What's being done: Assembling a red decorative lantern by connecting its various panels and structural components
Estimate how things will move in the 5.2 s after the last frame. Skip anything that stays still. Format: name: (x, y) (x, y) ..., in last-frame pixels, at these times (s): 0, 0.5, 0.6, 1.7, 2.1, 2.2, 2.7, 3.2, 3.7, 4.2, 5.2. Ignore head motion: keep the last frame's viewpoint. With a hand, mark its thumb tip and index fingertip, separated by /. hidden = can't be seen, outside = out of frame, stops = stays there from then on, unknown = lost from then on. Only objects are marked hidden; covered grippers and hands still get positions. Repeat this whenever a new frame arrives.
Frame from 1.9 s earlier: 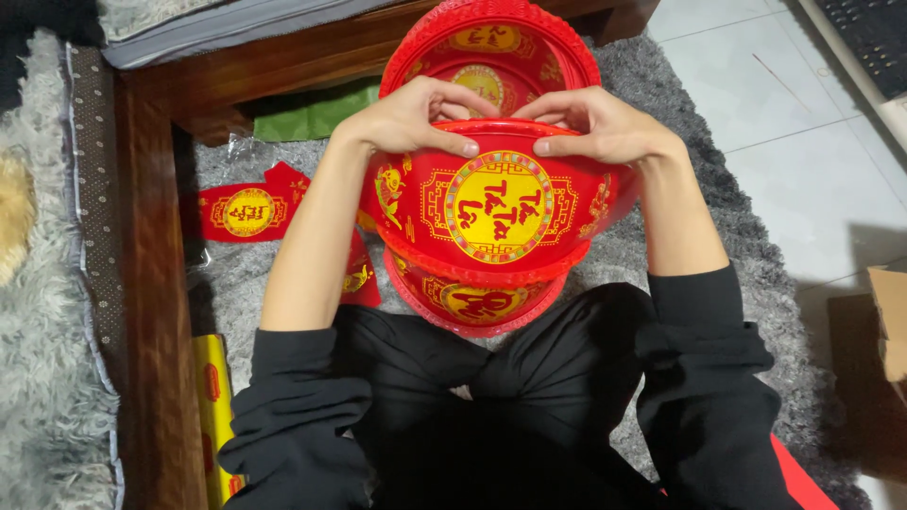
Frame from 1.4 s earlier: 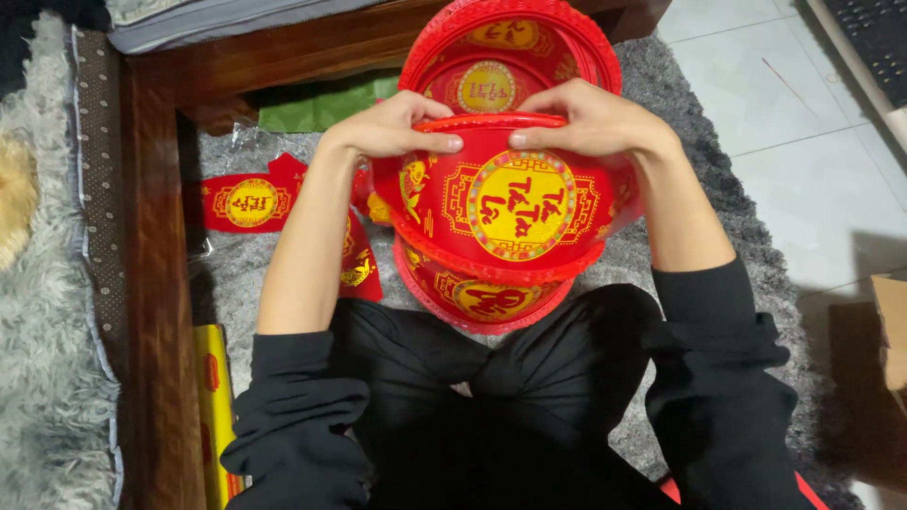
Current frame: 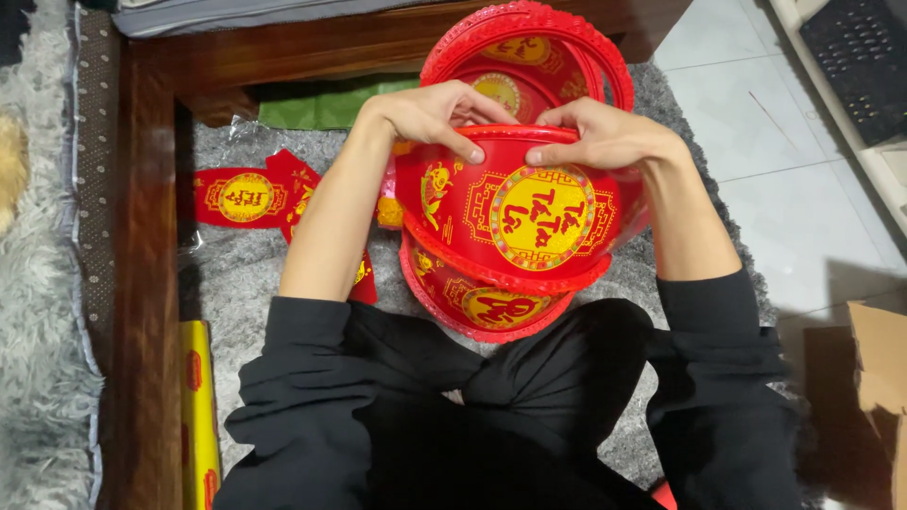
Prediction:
red decorative lantern: (513, 173) (518, 174) (516, 174) (520, 175) (498, 174) (504, 174) (503, 174) (478, 168) (466, 170) (466, 169) (455, 170)
left hand: (471, 164)/(515, 132) (446, 162)/(477, 139) (441, 160)/(466, 143) (436, 151)/(454, 132) (394, 158)/(416, 135) (424, 157)/(440, 135) (542, 170)/(519, 138) (498, 183)/(496, 116) (519, 190)/(506, 114) (520, 252)/(518, 146) (501, 261)/(497, 252)
right hand: (537, 161)/(537, 155) (545, 166)/(543, 159) (545, 166)/(542, 158) (549, 172)/(548, 161) (565, 178)/(559, 159) (563, 177)/(559, 157) (590, 203)/(603, 179) (521, 258)/(537, 191) (526, 256)/(539, 192) (530, 249)/(542, 188) (519, 248)/(518, 239)

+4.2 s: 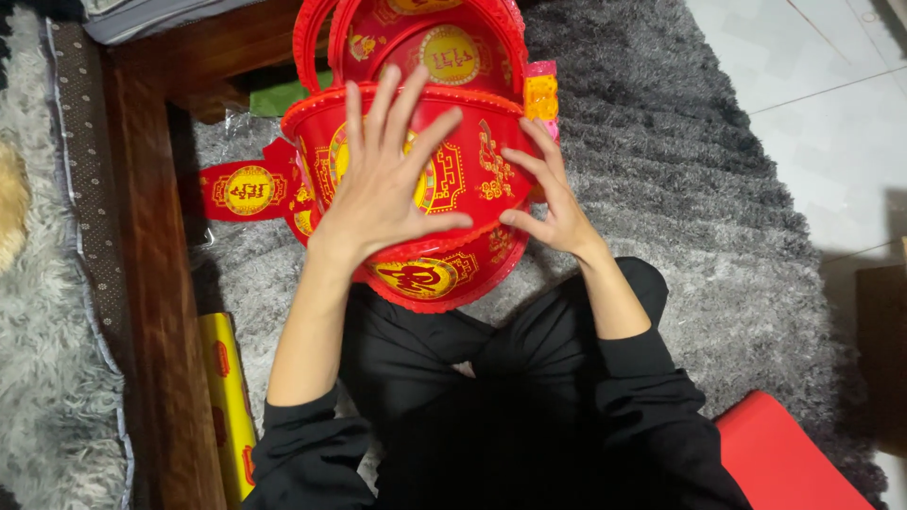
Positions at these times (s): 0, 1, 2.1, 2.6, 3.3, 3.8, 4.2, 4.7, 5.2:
left hand: (479, 223)/(460, 110) (461, 234)/(455, 226) (469, 229)/(469, 219) (474, 223)/(460, 212) (476, 220)/(463, 209) (477, 221)/(462, 208) (478, 222)/(462, 208) (482, 221)/(463, 207) (483, 222)/(472, 218)
right hand: (496, 218)/(502, 153) (485, 219)/(481, 209) (484, 221)/(487, 210) (489, 216)/(490, 200) (488, 213)/(484, 204) (492, 210)/(491, 196) (494, 206)/(492, 195) (495, 209)/(486, 197) (535, 156)/(541, 139)

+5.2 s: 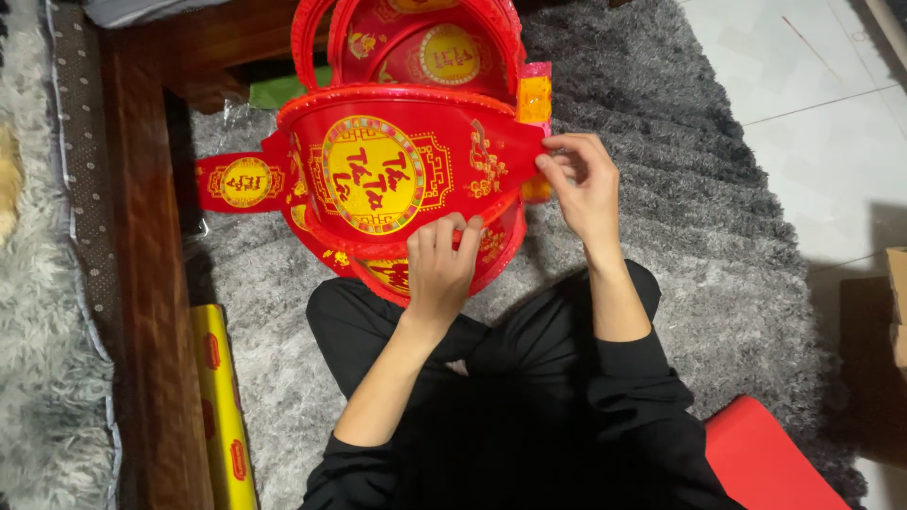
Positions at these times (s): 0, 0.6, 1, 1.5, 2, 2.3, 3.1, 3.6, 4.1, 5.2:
left hand: (485, 223)/(474, 219) (493, 211)/(489, 198) (501, 214)/(488, 206) (474, 131)/(443, 84) (447, 136)/(400, 113) (451, 144)/(409, 116) (451, 149)/(417, 115) (458, 147)/(430, 104) (470, 148)/(440, 115) (478, 151)/(449, 114)
right hand: (539, 159)/(545, 142) (507, 176)/(529, 131) (525, 154)/(541, 124) (518, 159)/(522, 136) (509, 163)/(524, 142) (513, 184)/(517, 129) (522, 158)/(517, 139) (477, 178)/(510, 144) (460, 192)/(508, 148) (468, 191)/(506, 150)

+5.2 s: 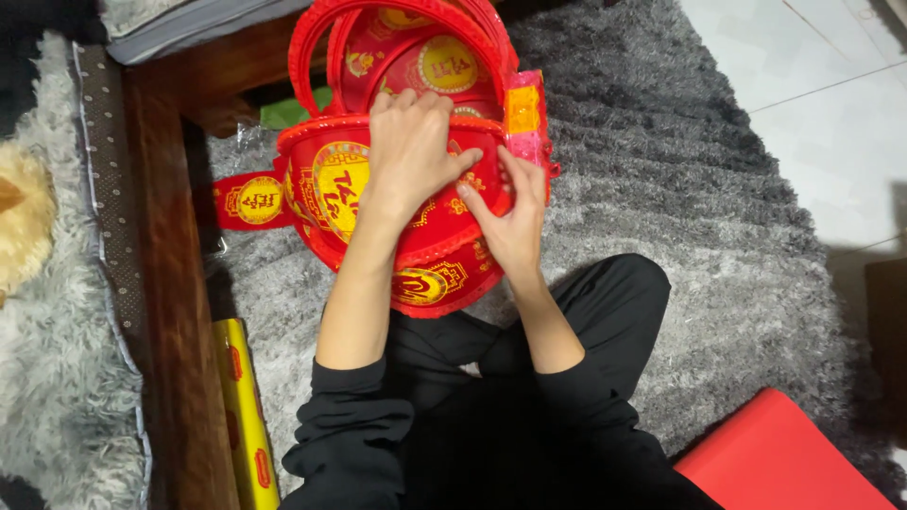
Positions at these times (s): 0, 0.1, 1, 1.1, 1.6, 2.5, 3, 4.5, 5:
left hand: (471, 151)/(441, 116) (472, 154)/(442, 118) (454, 149)/(433, 131) (456, 149)/(433, 132) (455, 153)/(433, 133) (453, 147)/(433, 123) (448, 152)/(429, 125) (432, 140)/(423, 121) (444, 144)/(438, 122)
right hand: (462, 191)/(498, 149) (476, 183)/(511, 140) (506, 190)/(505, 180) (508, 186)/(500, 181) (509, 186)/(508, 177) (514, 184)/(503, 174) (510, 183)/(503, 176) (495, 164)/(471, 153) (514, 163)/(507, 142)

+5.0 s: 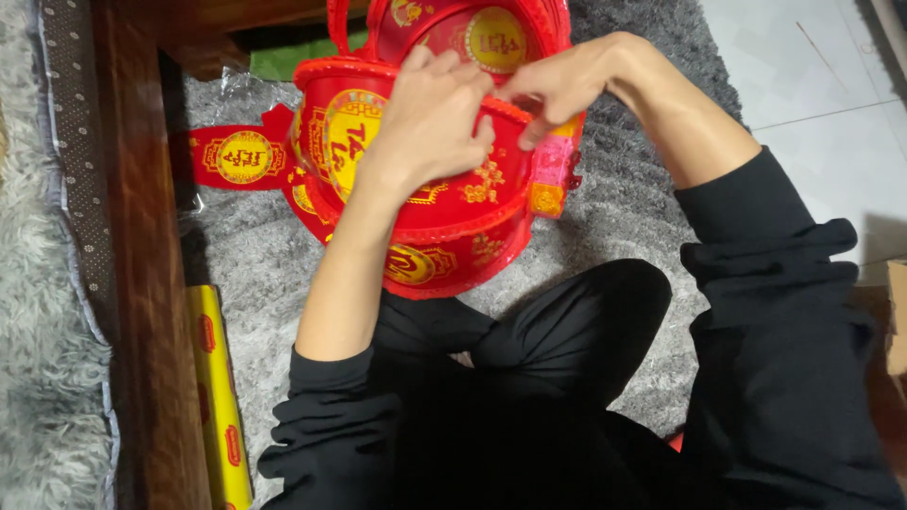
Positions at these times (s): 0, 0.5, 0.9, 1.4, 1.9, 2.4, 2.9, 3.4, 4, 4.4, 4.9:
red decorative lantern: (437, 119) (471, 122) (482, 128) (477, 128) (475, 126) (491, 137) (477, 139) (471, 125) (469, 121) (465, 125) (464, 133)
left hand: (482, 121)/(476, 96) (456, 183)/(432, 132) (395, 187)/(373, 139) (362, 174)/(333, 128) (369, 162)/(328, 125) (421, 166)/(355, 138) (423, 141)/(373, 98) (452, 206)/(430, 158) (476, 236)/(464, 195) (474, 214)/(460, 205) (471, 205)/(459, 195)
right hand: (542, 148)/(537, 126) (622, 158)/(591, 160) (612, 178)/(605, 176) (594, 193)/(576, 181) (493, 88)/(497, 94) (497, 55)/(503, 65) (571, 79)/(564, 107) (557, 211)/(543, 214) (537, 180)/(556, 146) (519, 184)/(528, 150) (513, 188)/(513, 183)

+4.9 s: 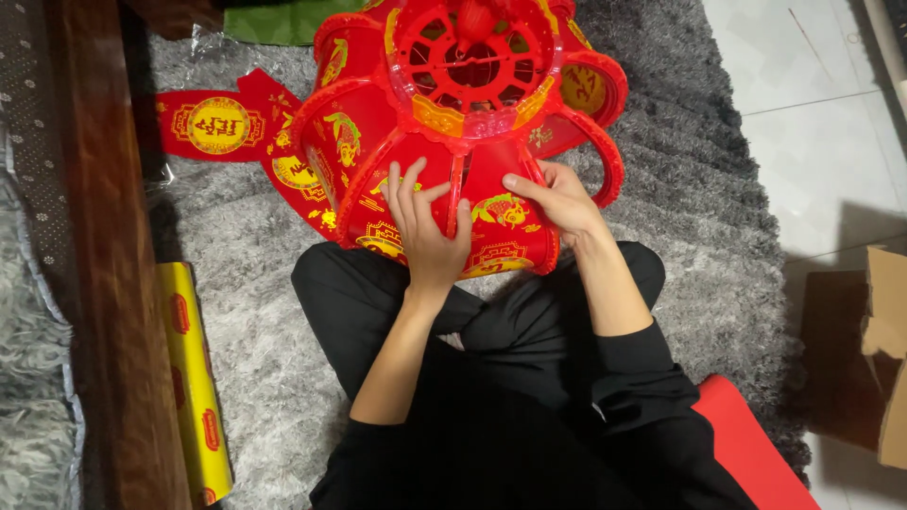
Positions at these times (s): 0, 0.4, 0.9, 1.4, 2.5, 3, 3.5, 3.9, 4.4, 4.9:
left hand: (464, 202)/(452, 190) (465, 197)/(450, 183) (467, 200)/(480, 166) (473, 205)/(482, 174) (474, 208)/(481, 180) (473, 205)/(467, 166) stops
right hand: (509, 183)/(508, 176) (508, 182)/(509, 182) (514, 176)/(506, 174) (518, 183)/(505, 173) (518, 183)/(516, 174) (514, 181)/(509, 178) (509, 183)/(506, 179) (514, 203)/(510, 194) (528, 185)/(517, 162) (532, 166)/(519, 155)

